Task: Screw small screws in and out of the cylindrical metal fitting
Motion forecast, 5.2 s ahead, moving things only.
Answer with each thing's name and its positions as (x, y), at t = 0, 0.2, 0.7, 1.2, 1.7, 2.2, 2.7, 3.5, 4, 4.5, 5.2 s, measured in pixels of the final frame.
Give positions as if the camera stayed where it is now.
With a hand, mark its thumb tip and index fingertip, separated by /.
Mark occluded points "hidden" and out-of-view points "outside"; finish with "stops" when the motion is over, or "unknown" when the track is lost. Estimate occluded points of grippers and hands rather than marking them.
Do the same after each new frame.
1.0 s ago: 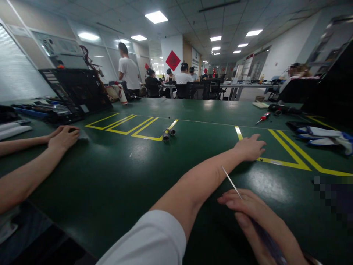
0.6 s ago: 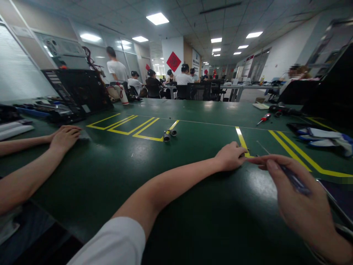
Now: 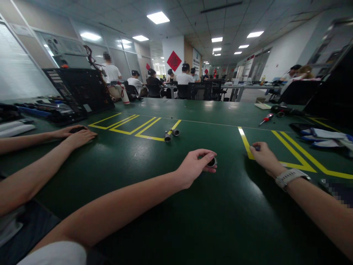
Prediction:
purple-handled screwdriver: (247, 157) (240, 155) (237, 208) (264, 198) (270, 212) (249, 219) (246, 228) (239, 231) (255, 239) (259, 195) (254, 227)
cylindrical metal fitting: (211, 161) (201, 156) (197, 157) (205, 171) (207, 175) (209, 182) (207, 185) (207, 186) (205, 186) (204, 178) (205, 178)
left hand: (214, 154)/(218, 155) (200, 149)/(206, 150) (194, 152)/(198, 149) (202, 169)/(205, 162) (206, 178)/(208, 165) (210, 189)/(212, 173) (210, 190)/(211, 179) (211, 190)/(212, 181) (209, 187)/(210, 179) (204, 181)/(206, 169) (206, 182)/(208, 169)
right hand: (248, 145)/(250, 145) (232, 155)/(233, 155) (230, 213)/(218, 198) (251, 182)/(247, 200) (254, 200)/(248, 216) (240, 222)/(230, 209) (238, 228)/(226, 216) (234, 224)/(222, 224) (246, 225)/(235, 229) (246, 182)/(248, 198) (239, 216)/(243, 232)

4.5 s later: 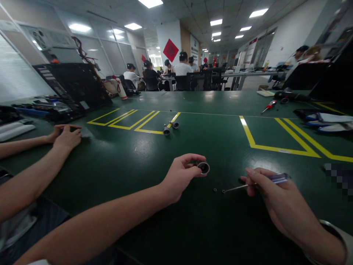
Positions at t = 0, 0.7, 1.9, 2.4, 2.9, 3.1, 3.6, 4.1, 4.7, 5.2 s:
purple-handled screwdriver: (259, 183) (255, 213) (243, 220) (262, 199) (252, 191) (248, 209) (253, 207) (239, 192) (252, 220) (242, 215)
cylindrical metal fitting: (203, 168) (204, 168) (207, 178) (204, 171) (201, 165) (203, 167) (205, 168) (205, 168) (206, 169) (210, 174)
small screw: (215, 190) (215, 190) (215, 190) (215, 190) (215, 190) (215, 190) (206, 184) (206, 184) (211, 180) hidden
left hand: (204, 172)/(206, 160) (206, 172)/(207, 159) (210, 178)/(213, 171) (206, 173)/(209, 163) (204, 172)/(205, 158) (205, 172)/(204, 159) (206, 171)/(207, 160) (206, 171)/(206, 159) (207, 171)/(206, 161) (211, 178)/(211, 167)
right hand: (247, 170)/(248, 186) (239, 204)/(243, 219) (233, 210)/(225, 213) (243, 191)/(239, 200) (235, 182)/(238, 202) (235, 200)/(239, 216) (236, 199)/(234, 208) (226, 188)/(227, 201) (237, 212)/(232, 218) (232, 209)/(224, 210)

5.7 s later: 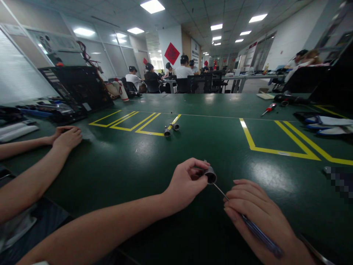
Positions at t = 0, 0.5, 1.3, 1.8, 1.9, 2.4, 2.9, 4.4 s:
purple-handled screwdriver: (243, 217) (237, 217) (244, 197) (244, 191) (245, 190) (243, 198) (240, 209) (237, 172)
cylindrical metal fitting: (210, 175) (211, 175) (209, 175) (208, 173) (208, 172) (208, 172) (208, 173) (192, 134)
left hand: (211, 178)/(209, 169) (210, 179)/(209, 170) (209, 178)/(208, 171) (208, 177)/(207, 167) (208, 177)/(207, 167) (210, 176)/(207, 167) (209, 176)/(208, 168) (194, 141)/(193, 130)
right hand: (234, 212)/(228, 214) (231, 209)/(221, 211) (229, 196)/(222, 196) (232, 188)/(224, 189) (232, 187)/(225, 188) (229, 195)/(223, 196) (230, 207)/(221, 200) (223, 167)/(220, 175)

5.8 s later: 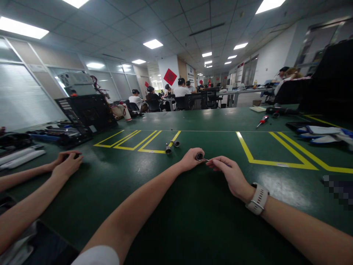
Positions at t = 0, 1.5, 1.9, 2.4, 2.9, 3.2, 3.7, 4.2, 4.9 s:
purple-handled screwdriver: (213, 161) (214, 162) (214, 162) (215, 163) (215, 163) (226, 168) (227, 168) (227, 168) (217, 165)
cylindrical metal fitting: (199, 157) (199, 156) (199, 156) (201, 160) (201, 160) (199, 158) (206, 168) (203, 162) (202, 161)
left hand: (206, 161)/(202, 159) (206, 161)/(202, 159) (207, 161)/(202, 159) (206, 162)/(204, 162) (206, 163)/(204, 163) (207, 165)/(203, 162) (211, 183)/(210, 175) (211, 175)/(208, 169) (204, 164)/(204, 163)
right hand: (212, 159)/(209, 163) (215, 158)/(211, 161) (217, 157)/(213, 160) (217, 157)/(213, 161) (219, 158)/(216, 162) (223, 157)/(223, 166) (223, 158)/(224, 166) (229, 154)/(233, 162) (209, 165)/(208, 168)

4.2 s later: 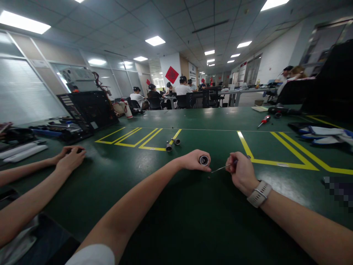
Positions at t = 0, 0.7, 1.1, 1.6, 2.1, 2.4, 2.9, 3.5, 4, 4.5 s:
purple-handled screwdriver: (227, 166) (217, 162) (217, 161) stops
left hand: (211, 173)/(208, 166) (204, 162)/(204, 161) (203, 163)/(205, 162) (203, 161)/(204, 161) (205, 161)/(204, 161) (203, 162)/(204, 161) (205, 161)/(204, 161) stops
right hand: (230, 153)/(233, 160) (209, 162)/(208, 165) (214, 156)/(214, 163) (214, 156)/(214, 161) (217, 153)/(216, 158) (214, 156)/(214, 161) (217, 154)/(216, 159) (217, 154)/(216, 159) (212, 158)/(212, 163) (219, 153)/(219, 158)

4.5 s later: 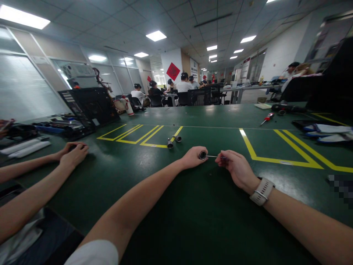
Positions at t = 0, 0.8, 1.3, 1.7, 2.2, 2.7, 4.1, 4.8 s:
purple-handled screwdriver: (219, 157) (224, 158) (210, 166) (204, 145) (216, 143) (216, 152) (214, 152) (224, 151)
cylindrical metal fitting: (203, 155) (203, 155) (194, 145) (194, 145) (194, 144) (199, 150) stops
left hand: (208, 159)/(206, 158) (208, 160)/(206, 158) (197, 147)/(195, 147) (195, 147)/(193, 143) (198, 148)/(198, 144) (203, 152)/(202, 153) stops
right hand: (221, 150)/(221, 155) (228, 148)/(228, 156) (202, 171)/(205, 171) (199, 151)/(199, 148) (210, 140)/(208, 144) (208, 150)/(209, 155) (215, 146)/(213, 150) (220, 146)/(221, 150)

